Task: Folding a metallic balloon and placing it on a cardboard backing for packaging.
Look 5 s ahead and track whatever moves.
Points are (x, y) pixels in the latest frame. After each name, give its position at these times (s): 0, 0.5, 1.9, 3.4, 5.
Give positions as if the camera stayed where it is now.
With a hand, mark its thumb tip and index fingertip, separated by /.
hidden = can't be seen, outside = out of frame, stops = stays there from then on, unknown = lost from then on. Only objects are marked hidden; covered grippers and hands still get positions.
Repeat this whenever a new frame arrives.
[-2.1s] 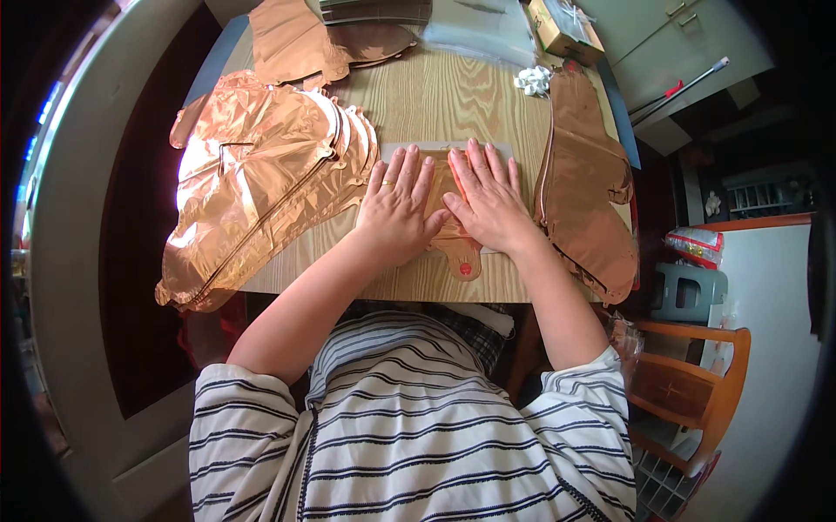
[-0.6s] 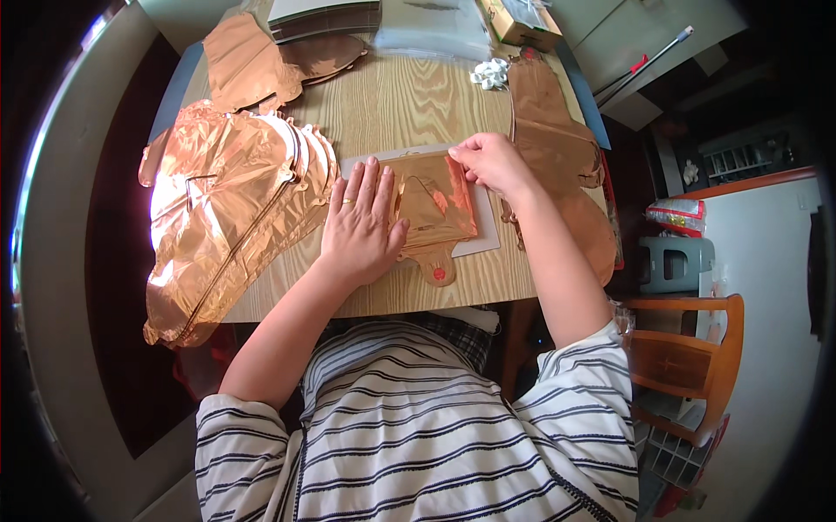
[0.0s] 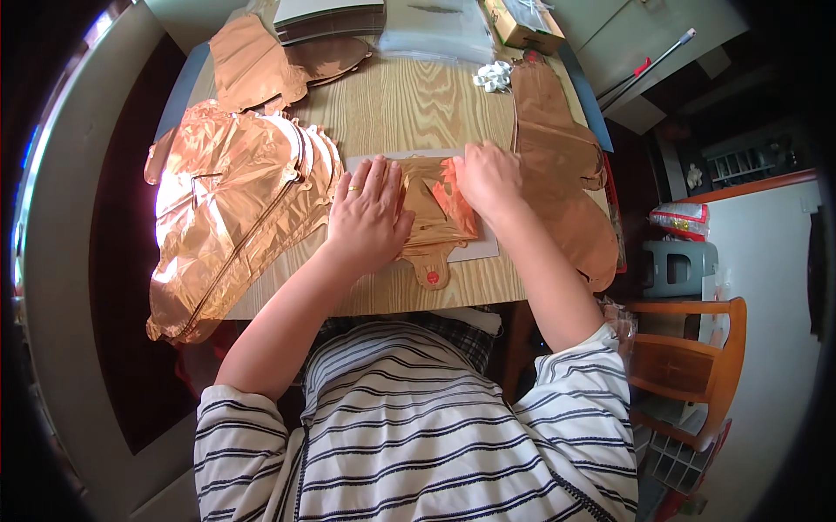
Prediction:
left hand: (406, 211)/(392, 164) (401, 211)/(390, 165) (386, 252)/(398, 221) (378, 237)/(391, 198) (393, 216)/(411, 190)
right hand: (455, 159)/(468, 160) (408, 199)/(415, 152) (429, 195)/(443, 149) (484, 123)/(489, 122) (438, 208)/(453, 197)

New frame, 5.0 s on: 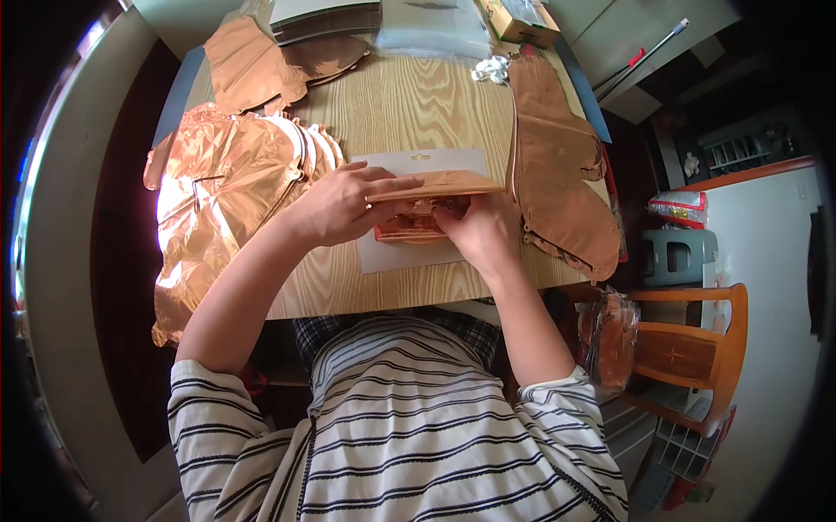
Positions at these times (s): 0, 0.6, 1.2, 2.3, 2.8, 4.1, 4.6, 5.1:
folded copper foil balloon: (426, 202) (423, 217) (430, 199) (439, 190) (440, 176) (419, 193) (412, 189) (416, 186)
white cardboard backing card: (425, 211) (423, 205) (427, 188) (438, 184) (443, 188) (418, 193) stops
left hand: (399, 212)/(415, 185) (400, 282)/(415, 196) (388, 196)/(377, 150) (398, 163)/(382, 125) (390, 150)/(387, 114) (379, 189)/(377, 155) (387, 187)/(372, 159) (370, 185)/(367, 156)
right hand: (442, 203)/(456, 192) (431, 201)/(436, 161) (429, 183)/(434, 145) (444, 158)/(451, 134) (472, 129)/(466, 133) (447, 163)/(455, 142) (423, 179)/(429, 140) (428, 190)/(436, 142)

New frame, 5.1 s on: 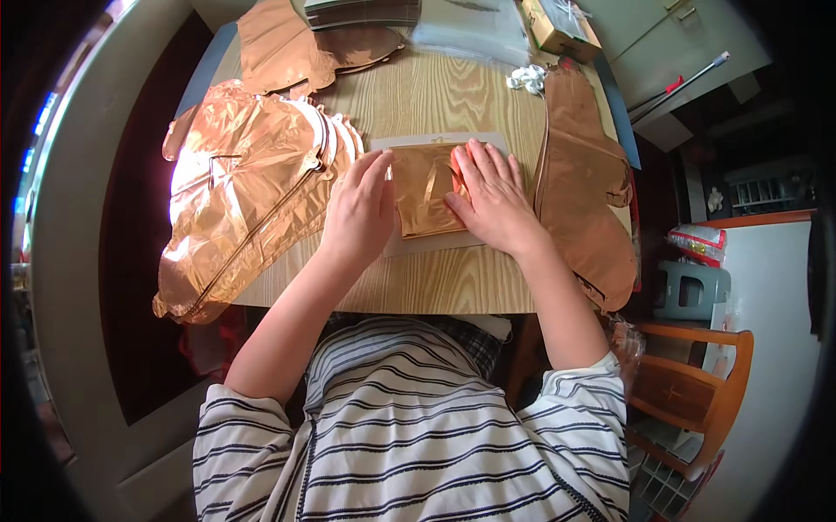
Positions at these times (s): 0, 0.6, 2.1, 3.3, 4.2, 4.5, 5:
folded copper foil balloon: (436, 189) (437, 188) (435, 193) (439, 194) (440, 226) (444, 231) (443, 233)
white cardboard backing card: (439, 192) (437, 191) (436, 191) (439, 192) (445, 228) stops
left hand: (389, 183)/(389, 152) (430, 198)/(412, 150) (433, 210)/(403, 159) (461, 202)/(449, 151) (451, 262)/(422, 195) (454, 269)/(428, 202) (444, 262)/(424, 202)
right hand: (448, 195)/(462, 147) (450, 189)/(463, 148) (425, 192)/(448, 146) (450, 204)/(460, 153) (460, 224)/(469, 186) (487, 26)/(496, 31) (488, 30)/(493, 33)

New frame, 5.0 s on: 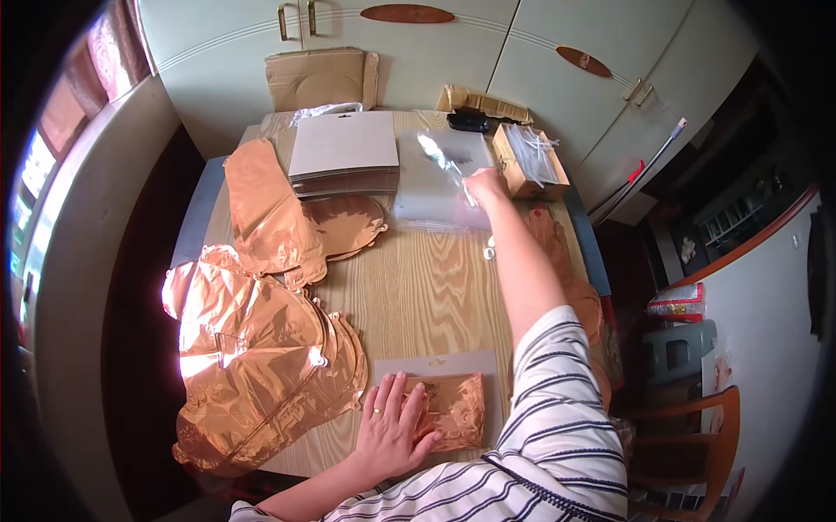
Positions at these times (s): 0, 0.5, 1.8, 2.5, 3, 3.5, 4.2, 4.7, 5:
folded copper foil balloon: (436, 412) (433, 413) (433, 413) (433, 413) (439, 447) (440, 451) (446, 459) (463, 465) (466, 496)
white cardboard backing card: (436, 405) (436, 405) (436, 405) (436, 405) (439, 439) (442, 438) (445, 450) (464, 456) (462, 484)
clear plastic bag: (441, 176) (424, 277) (426, 309) (431, 301) (421, 338) (428, 350) (432, 358) (427, 361) (434, 368)
left hand: (439, 435)/(417, 386) (422, 370)/(414, 343) (410, 299)/(414, 294) (406, 313)/(410, 308) (414, 368)/(417, 361) (422, 379)/(423, 376) (423, 382)/(425, 379) (417, 382)/(419, 375) (418, 390)/(421, 380)
right hand: (464, 182)/(468, 184) (453, 281)/(461, 284) (409, 330)/(418, 304) (453, 367)/(455, 360) (473, 415)/(482, 409) (466, 463)/(441, 463) (466, 469)/(455, 463) (470, 480)/(466, 481) (489, 501)/(486, 494)

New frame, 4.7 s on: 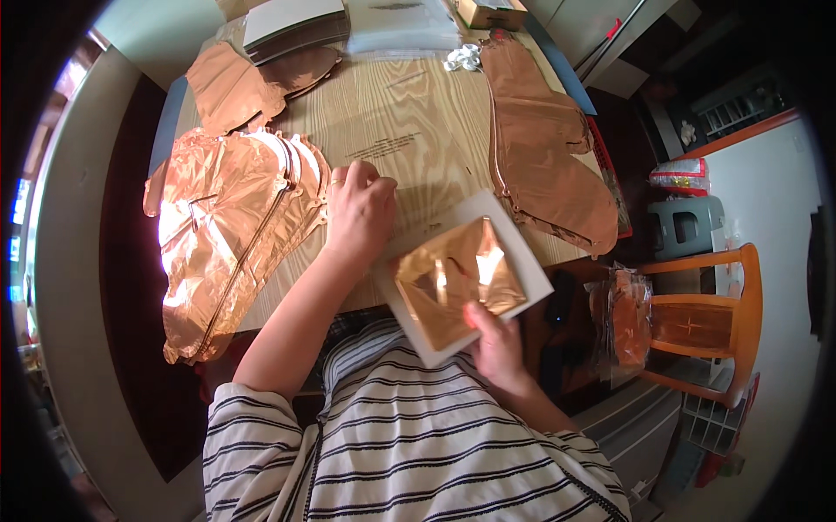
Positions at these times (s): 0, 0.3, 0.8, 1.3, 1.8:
folded copper foil balloon: (458, 283) (466, 317) (445, 263) (437, 252) (422, 256)
white cardboard backing card: (461, 279) (462, 309) (446, 256) (443, 248) (421, 252)
left hand: (388, 187)/(389, 180) (391, 196)/(392, 186) (387, 211)/(396, 199) (403, 218)/(412, 201) (305, 224)/(294, 200)
right hand: (472, 306)/(468, 310) (497, 326)/(492, 320) (458, 287)/(456, 289) (448, 275)/(438, 274) (444, 286)/(430, 274)

